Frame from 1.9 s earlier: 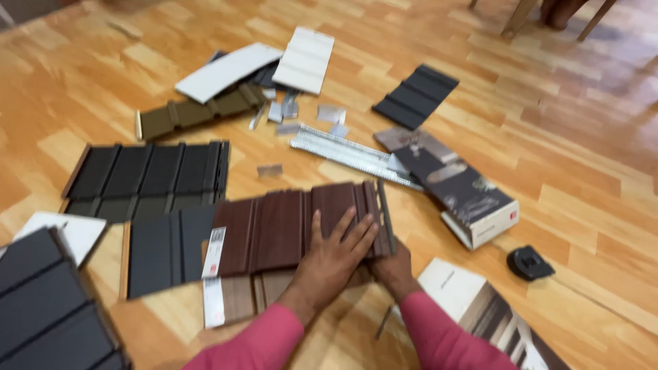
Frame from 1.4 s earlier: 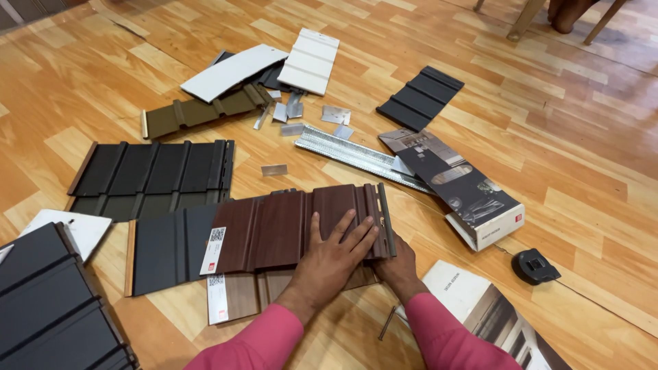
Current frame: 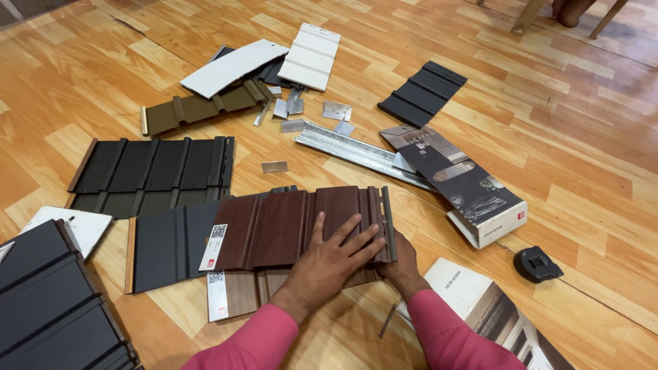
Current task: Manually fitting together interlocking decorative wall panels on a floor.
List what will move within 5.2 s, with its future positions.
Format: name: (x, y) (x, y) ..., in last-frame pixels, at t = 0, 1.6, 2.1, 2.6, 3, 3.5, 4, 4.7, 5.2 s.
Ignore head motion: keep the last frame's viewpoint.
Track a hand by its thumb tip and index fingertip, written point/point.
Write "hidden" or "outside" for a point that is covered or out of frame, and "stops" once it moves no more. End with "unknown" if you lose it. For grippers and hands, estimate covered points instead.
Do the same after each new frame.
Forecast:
maroon ribbed wall panel: (296, 230) (307, 224) (310, 232) (299, 227) (296, 242) (298, 231) (298, 252) stops
brown wall panel with dark grey back: (175, 245) (175, 245) (175, 245) (187, 237) (178, 194) (292, 142) (319, 220) (274, 204) (271, 198)
thin dark bolt: hidden hidden (418, 211) (408, 214) (407, 227) (393, 217) hidden hidden hidden
left hand: (354, 261)/(382, 239) (391, 281)/(398, 251) (303, 236)/(312, 206) (209, 238)/(196, 194) (168, 192)/(152, 170) (263, 165)/(274, 139) (300, 250)/(322, 221) (299, 236)/(296, 216) (316, 221)/(304, 193)

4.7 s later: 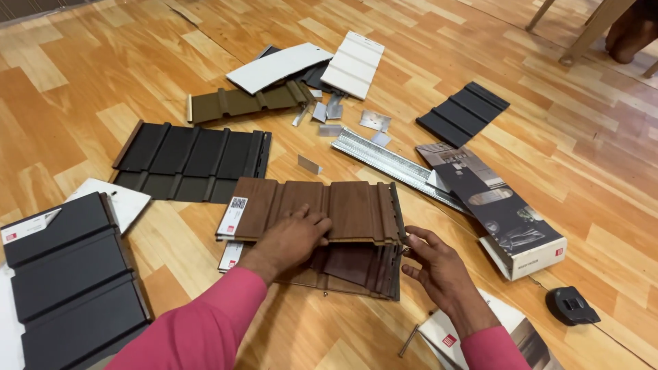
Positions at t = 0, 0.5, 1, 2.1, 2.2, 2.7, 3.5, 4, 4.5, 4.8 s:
brown wall panel with dark grey back: (311, 212) (308, 207) (312, 207) (313, 136) stops
light oak wall panel: hidden hidden hidden (336, 246) (330, 235) (324, 213) (319, 223) (316, 230) (319, 231) (321, 231)
left hand: (327, 245)/(325, 226) (346, 234)/(336, 205) (346, 236)/(340, 211) (358, 246)/(350, 199) (358, 275)/(371, 215) (338, 241)/(374, 219) (340, 254)/(376, 223) (336, 260)/(369, 228) stops
right hand: (413, 238)/(405, 231) (402, 233)/(399, 232) (400, 232)/(392, 236) (439, 269)/(429, 256) (429, 280)/(421, 267) (406, 247)/(404, 251) (409, 242)/(407, 247) (404, 241)/(402, 245) (404, 244)/(412, 235) (406, 247)/(411, 235)

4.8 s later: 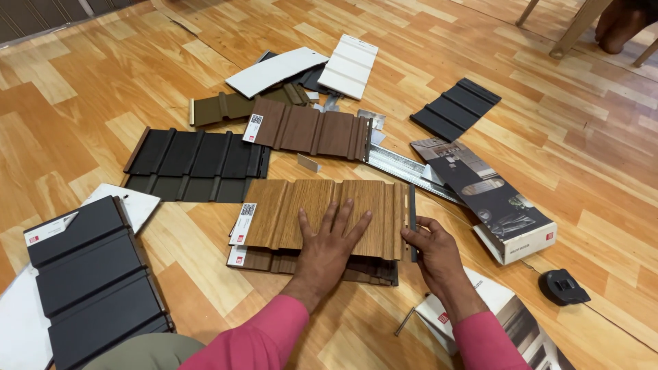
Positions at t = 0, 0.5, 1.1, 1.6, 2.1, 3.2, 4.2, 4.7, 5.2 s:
brown wall panel with dark grey back: (307, 129) (307, 129) (307, 129) (316, 119) (314, 115) (318, 243) (317, 230) (316, 222) (320, 225)
light oak wall panel: (323, 218) (322, 218) (319, 240) (324, 219) (324, 219) hidden hidden hidden hidden
left hand: (334, 244)/(367, 211) (330, 244)/(365, 211) (354, 272)/(354, 227) (289, 159)/(285, 139) (293, 135)/(310, 112) (333, 275)/(370, 237) (344, 265)/(375, 228) (334, 263)/(366, 223) (339, 263)/(374, 233)
right hand: (405, 230)/(410, 219) (403, 227)/(402, 222) (407, 249)/(419, 244) (412, 257)/(410, 252) unknown

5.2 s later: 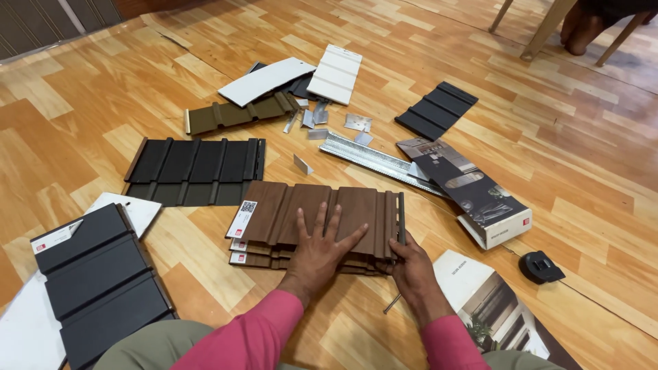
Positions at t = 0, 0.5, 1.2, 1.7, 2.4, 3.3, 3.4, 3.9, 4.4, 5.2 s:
brown wall panel with dark grey back: (316, 218) (315, 222) (311, 224) (312, 229) (310, 229) (314, 225) (313, 222) (261, 189) hidden hidden
dark walnut wall panel with black back: (195, 160) (195, 160) (195, 160) (195, 160) (201, 153) (225, 115) (251, 112) (308, 240) (309, 231) (300, 226)
left hand: (334, 254)/(365, 224) (338, 249)/(366, 226) (331, 258)/(363, 235) (337, 256)/(345, 234) (249, 185)/(219, 165) (274, 105)/(273, 108) (299, 121)/(304, 119) (345, 204)/(357, 204) (376, 266)/(375, 219) (346, 259)/(367, 231)
right hand: (393, 240)/(387, 226) (394, 239)/(385, 227) (396, 241)/(393, 234) (384, 242)/(395, 236) (382, 237)/(391, 239) (387, 230)/(397, 226) (386, 234)/(401, 226) (389, 246)/(397, 237) (392, 234)/(386, 231) (377, 252)/(376, 238)

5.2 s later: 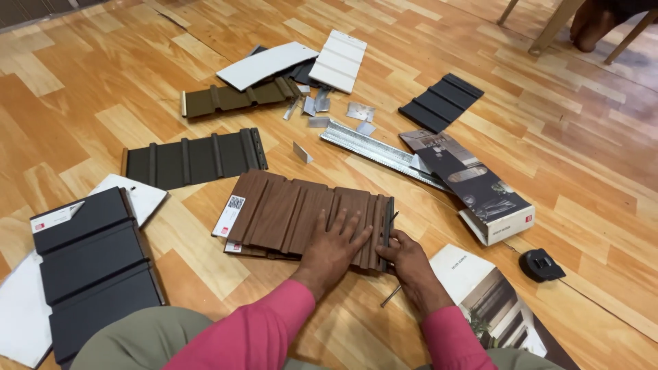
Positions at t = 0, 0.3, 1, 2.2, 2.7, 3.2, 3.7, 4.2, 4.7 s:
dark walnut wall panel with black back: (304, 219) (305, 220) (321, 195) (306, 207) (283, 221) stops
golden brown wall panel with dark olive back: (193, 160) (193, 160) (193, 160) (193, 160) (197, 136) (187, 138) (316, 205) (322, 211) (307, 211)
left hand: (347, 254)/(370, 226) (349, 249)/(372, 214) (359, 240)/(380, 210) (323, 215)/(318, 196) (227, 189)/(228, 132) (228, 153)/(227, 127) (399, 208)/(367, 194) (381, 243)/(369, 194) (347, 239)/(366, 214)
right hand: (379, 247)/(379, 234) (386, 240)/(385, 224) (404, 227)/(400, 217) (394, 233)/(387, 246) unknown

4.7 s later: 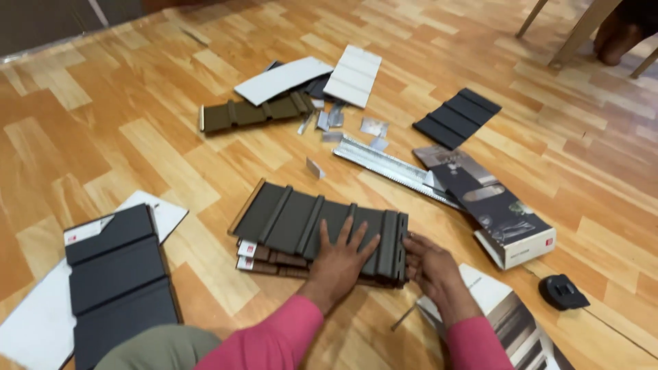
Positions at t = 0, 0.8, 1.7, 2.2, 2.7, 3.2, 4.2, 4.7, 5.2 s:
golden brown wall panel with dark olive back: (321, 231) (338, 206) (340, 228) (336, 217) (333, 213) (326, 226) (334, 227) (402, 226) (367, 227)
left hand: (358, 257)/(378, 233) (379, 211)/(386, 210) (382, 271)/(378, 215) (350, 242)/(373, 214) (367, 253)/(389, 227) (365, 266)/(380, 244) (329, 338)/(308, 221) (215, 343)/(210, 222) (239, 298)/(233, 212)
right hand: (408, 239)/(404, 232) (430, 228)/(434, 214) (419, 231)/(411, 235) (421, 220)/(410, 226) (419, 212)/(409, 225) (410, 232)/(411, 246) (406, 242)/(412, 236) (408, 250)/(416, 240) (408, 224)/(418, 219)

